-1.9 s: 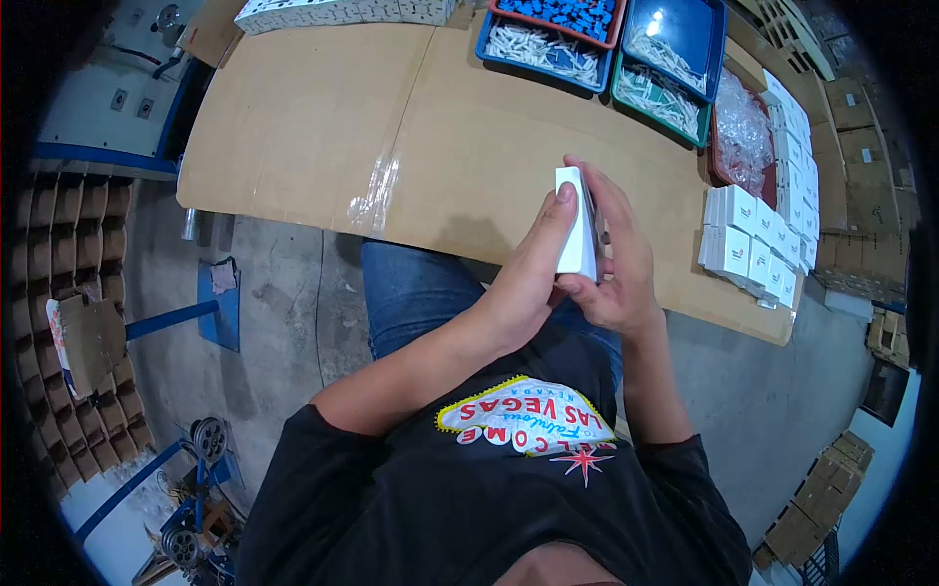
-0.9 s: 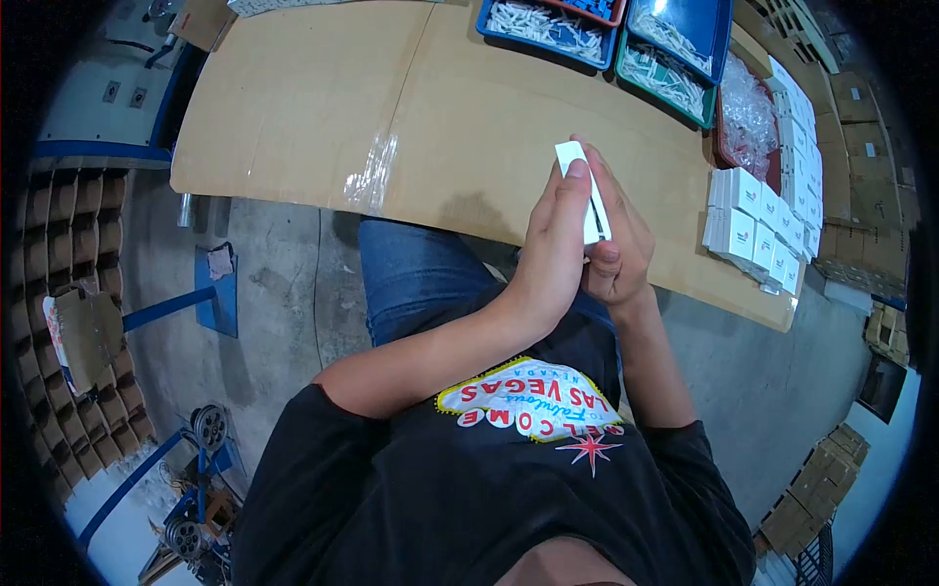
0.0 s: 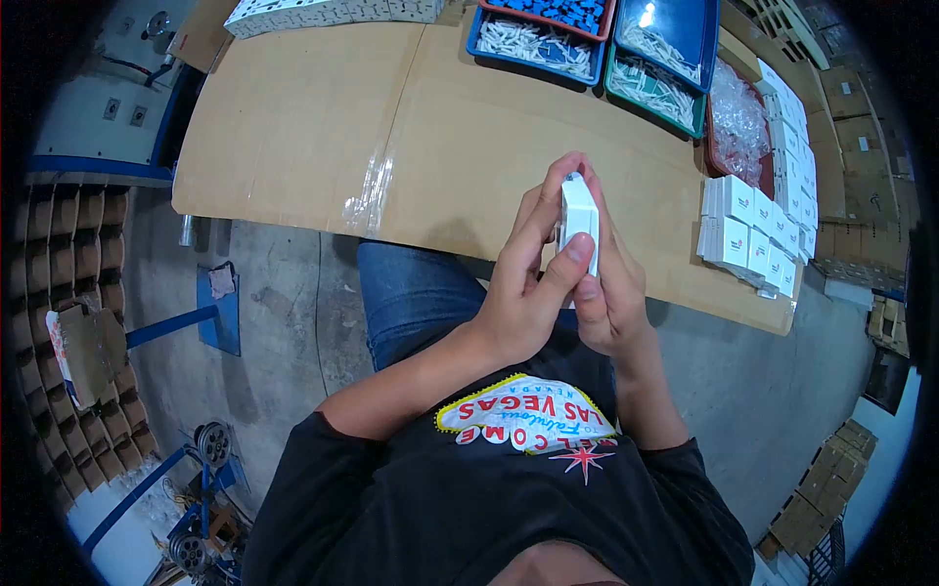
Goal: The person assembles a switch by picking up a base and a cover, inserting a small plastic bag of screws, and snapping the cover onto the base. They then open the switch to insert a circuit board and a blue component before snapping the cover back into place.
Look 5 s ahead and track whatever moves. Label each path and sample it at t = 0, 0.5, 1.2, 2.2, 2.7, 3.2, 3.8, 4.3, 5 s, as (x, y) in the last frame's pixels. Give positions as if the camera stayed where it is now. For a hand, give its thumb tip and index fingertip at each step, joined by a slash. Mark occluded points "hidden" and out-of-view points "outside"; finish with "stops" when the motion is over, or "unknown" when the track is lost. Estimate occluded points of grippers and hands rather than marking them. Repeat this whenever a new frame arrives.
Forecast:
white plastic switch with cover: (578, 227) (578, 234) (561, 222) (553, 196) (532, 207) (550, 219) (528, 208) (529, 201) (539, 204)
left hand: (587, 242)/(571, 161) (590, 261)/(570, 176) (578, 271)/(565, 168) (528, 179)/(541, 156) (488, 158)/(546, 173) (506, 165)/(567, 188) (495, 166)/(548, 175) (500, 164)/(546, 174) (548, 244)/(535, 144)
right hand: (574, 276)/(593, 178) (598, 274)/(593, 189) (579, 258)/(578, 179) (539, 269)/(569, 171) (542, 256)/(547, 187) (543, 243)/(552, 190) (531, 234)/(535, 179) (532, 232)/(535, 178) (565, 273)/(572, 217)

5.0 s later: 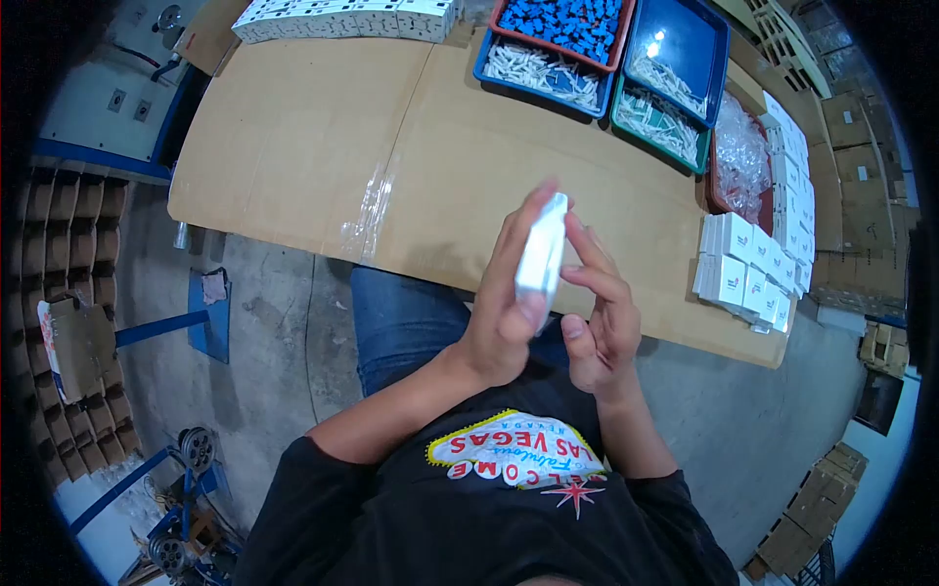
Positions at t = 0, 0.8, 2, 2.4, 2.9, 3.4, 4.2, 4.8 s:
white plastic switch with cover: (541, 255) (534, 240) (534, 255) (562, 261) (553, 264) (560, 246) (526, 255) (534, 258)
left hand: (549, 301)/(540, 188) (521, 220)/(547, 218) (534, 270)/(507, 201) (530, 257)/(535, 208) (542, 250)/(581, 256) (568, 265)/(563, 228) (498, 227)/(539, 216) (509, 236)/(555, 253)
right hand: (564, 327)/(575, 270) (556, 279)/(551, 227) (565, 294)/(554, 237) (566, 290)/(582, 208) (559, 309)/(559, 227) (613, 292)/(573, 209) (530, 309)/(539, 236) (556, 302)/(553, 237)

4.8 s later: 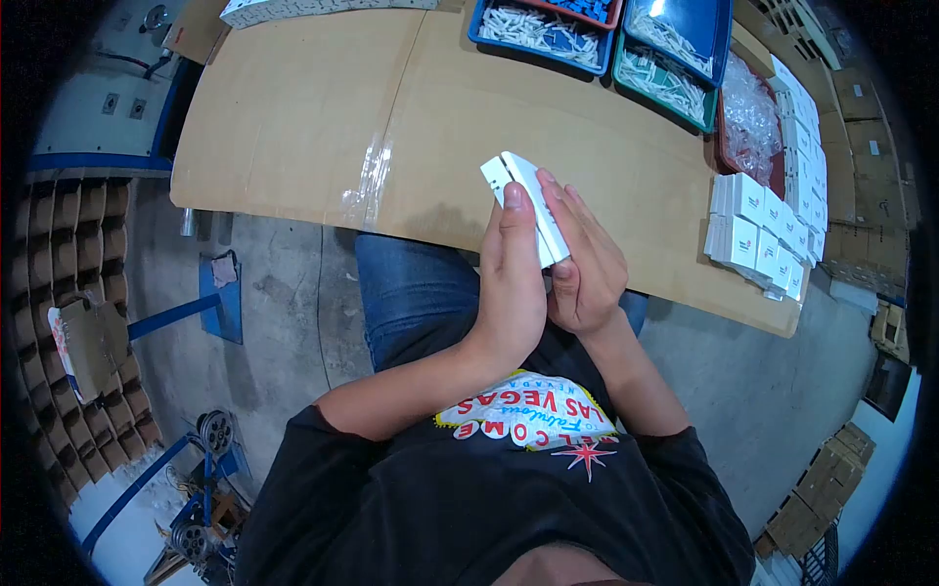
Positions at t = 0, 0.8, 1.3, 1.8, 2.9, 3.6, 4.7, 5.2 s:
white plastic switch with cover: (531, 209) (521, 208) (553, 214) (575, 230) (567, 227) (551, 227) (533, 213) (535, 212)
left hand: (503, 187)/(554, 205) (488, 189)/(531, 167) (575, 279)/(510, 134) (560, 284)/(542, 156) (554, 210)/(594, 224) (539, 208)/(575, 216) (519, 202)/(535, 166) (494, 196)/(553, 191)
right hand: (555, 254)/(551, 188) (558, 257)/(546, 191) (644, 216)/(617, 220) (579, 254)/(577, 172) (568, 272)/(576, 184) (560, 254)/(558, 189) (561, 287)/(564, 186) (545, 278)/(562, 195)

